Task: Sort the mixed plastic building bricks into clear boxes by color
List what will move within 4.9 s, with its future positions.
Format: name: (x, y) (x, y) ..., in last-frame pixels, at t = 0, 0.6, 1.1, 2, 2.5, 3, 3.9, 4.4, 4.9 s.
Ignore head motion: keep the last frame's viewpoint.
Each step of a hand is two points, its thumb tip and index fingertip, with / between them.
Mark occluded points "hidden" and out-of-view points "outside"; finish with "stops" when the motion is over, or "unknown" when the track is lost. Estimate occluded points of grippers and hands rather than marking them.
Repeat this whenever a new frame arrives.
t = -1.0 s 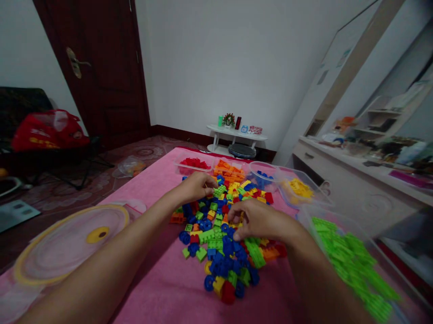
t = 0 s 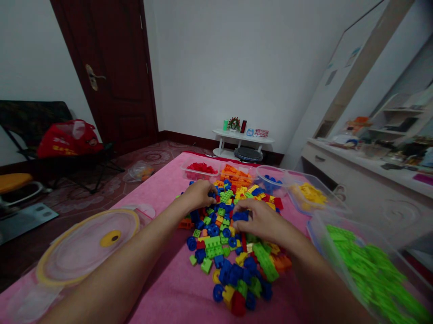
handful of blue bricks: (241, 217) (248, 200) (253, 204) (248, 202) (271, 190) hidden hidden hidden hidden
handful of green bricks: hidden hidden hidden hidden hidden hidden (240, 205) (242, 190) (273, 176)
left hand: (215, 202)/(218, 195) (238, 186)/(244, 175) (238, 188)/(242, 183) (245, 196)/(254, 186) (231, 182)/(234, 178) (221, 181)/(224, 177) (232, 205)/(232, 207) (238, 190)/(242, 184) (258, 257)/(277, 262)
right hand: (235, 224)/(235, 215) (254, 184)/(245, 188) (241, 193)/(245, 198) (255, 183)/(244, 191) (270, 184)/(269, 183) (280, 153)/(270, 159) (244, 208)/(244, 208) (237, 187)/(237, 184) (270, 171)/(270, 174)

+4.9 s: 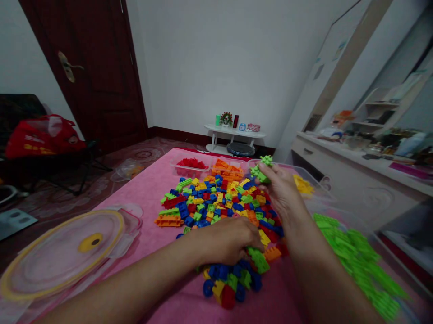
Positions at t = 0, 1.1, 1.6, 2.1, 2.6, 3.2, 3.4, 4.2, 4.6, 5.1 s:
handful of green bricks: (262, 169) (283, 168) (323, 221) hidden hidden hidden hidden hidden hidden hidden
left hand: (248, 250)/(266, 253) (240, 195)/(247, 183) (243, 211)/(251, 204) (201, 183)/(207, 180) (199, 193)/(203, 188) (199, 197)/(203, 193) (199, 198)/(202, 196) (211, 202)/(215, 202) (208, 205)/(213, 194) (215, 208)/(213, 201)
right hand: (258, 164)/(259, 167) (268, 175)/(274, 181) (314, 224)/(314, 216) (256, 206)/(251, 204) (222, 222)/(220, 213) (221, 212)/(215, 206) (221, 216)/(216, 211) (218, 202)/(217, 193) (221, 205)/(220, 193) (223, 207)/(220, 202)

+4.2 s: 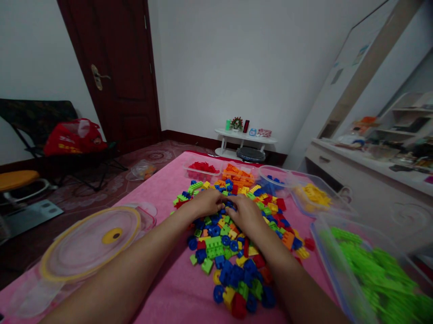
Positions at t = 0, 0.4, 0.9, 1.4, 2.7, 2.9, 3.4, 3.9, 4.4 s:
handful of blue bricks: (229, 205) (232, 205) (235, 209) (248, 195) (237, 198) (240, 203) (240, 200) (264, 185) (284, 173)
left hand: (222, 207)/(226, 206) (219, 209)/(223, 199) (226, 213)/(224, 206) (233, 186)/(230, 193) (233, 170)/(247, 176) (245, 179)/(257, 184) (227, 172)/(237, 173) (234, 196)/(236, 190) (237, 214)/(238, 207)
right hand: (229, 207)/(227, 198) (232, 210)/(231, 198) (234, 213)/(231, 207) (251, 189)/(249, 186) (253, 184)/(240, 186) (251, 185)/(239, 184) (255, 187)/(242, 188) unknown

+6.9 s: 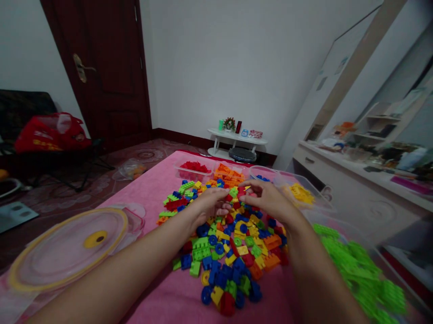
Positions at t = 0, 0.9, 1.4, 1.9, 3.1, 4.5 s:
left hand: (230, 190)/(230, 193) (228, 185)/(235, 192) (244, 200)/(238, 202) (222, 183)/(228, 189) (227, 213)/(229, 212) unknown
right hand: (242, 197)/(238, 188) (232, 197)/(231, 183) (233, 186)/(232, 190) (266, 164)/(251, 166) (260, 211)/(259, 208) (236, 202)/(239, 193)

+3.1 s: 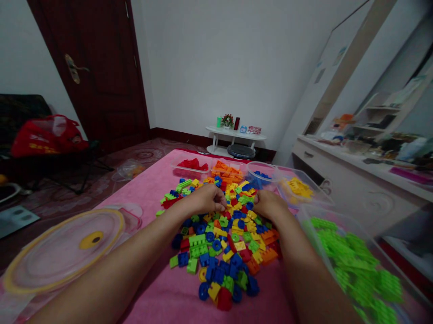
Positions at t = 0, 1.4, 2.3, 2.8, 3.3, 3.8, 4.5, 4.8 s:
handful of blue bricks: hidden hidden hidden hidden (201, 172) (226, 190) (271, 170) hidden
right hand: (257, 206)/(256, 203) (233, 199)/(237, 190) (243, 201)/(240, 201) (241, 221)/(242, 216) (230, 187)/(229, 189) (238, 180)/(226, 182) (281, 158)/(274, 157) (267, 153)/(264, 160)

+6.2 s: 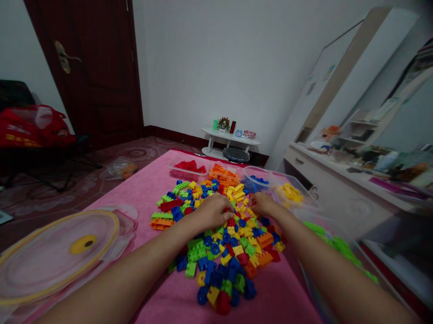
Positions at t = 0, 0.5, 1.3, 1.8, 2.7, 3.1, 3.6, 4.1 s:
few small red bricks: hidden hidden hidden hidden (214, 193) (200, 191) hidden hidden
left hand: (233, 215)/(235, 214) (232, 216)/(235, 215) (233, 217)/(235, 215) (233, 217)/(234, 216) (215, 186)/(222, 189) (207, 176)/(208, 175) (208, 210)/(202, 205) (213, 208)/(204, 204)
right hand: (254, 209)/(252, 208) (255, 196)/(255, 199) (259, 200)/(258, 198) unknown

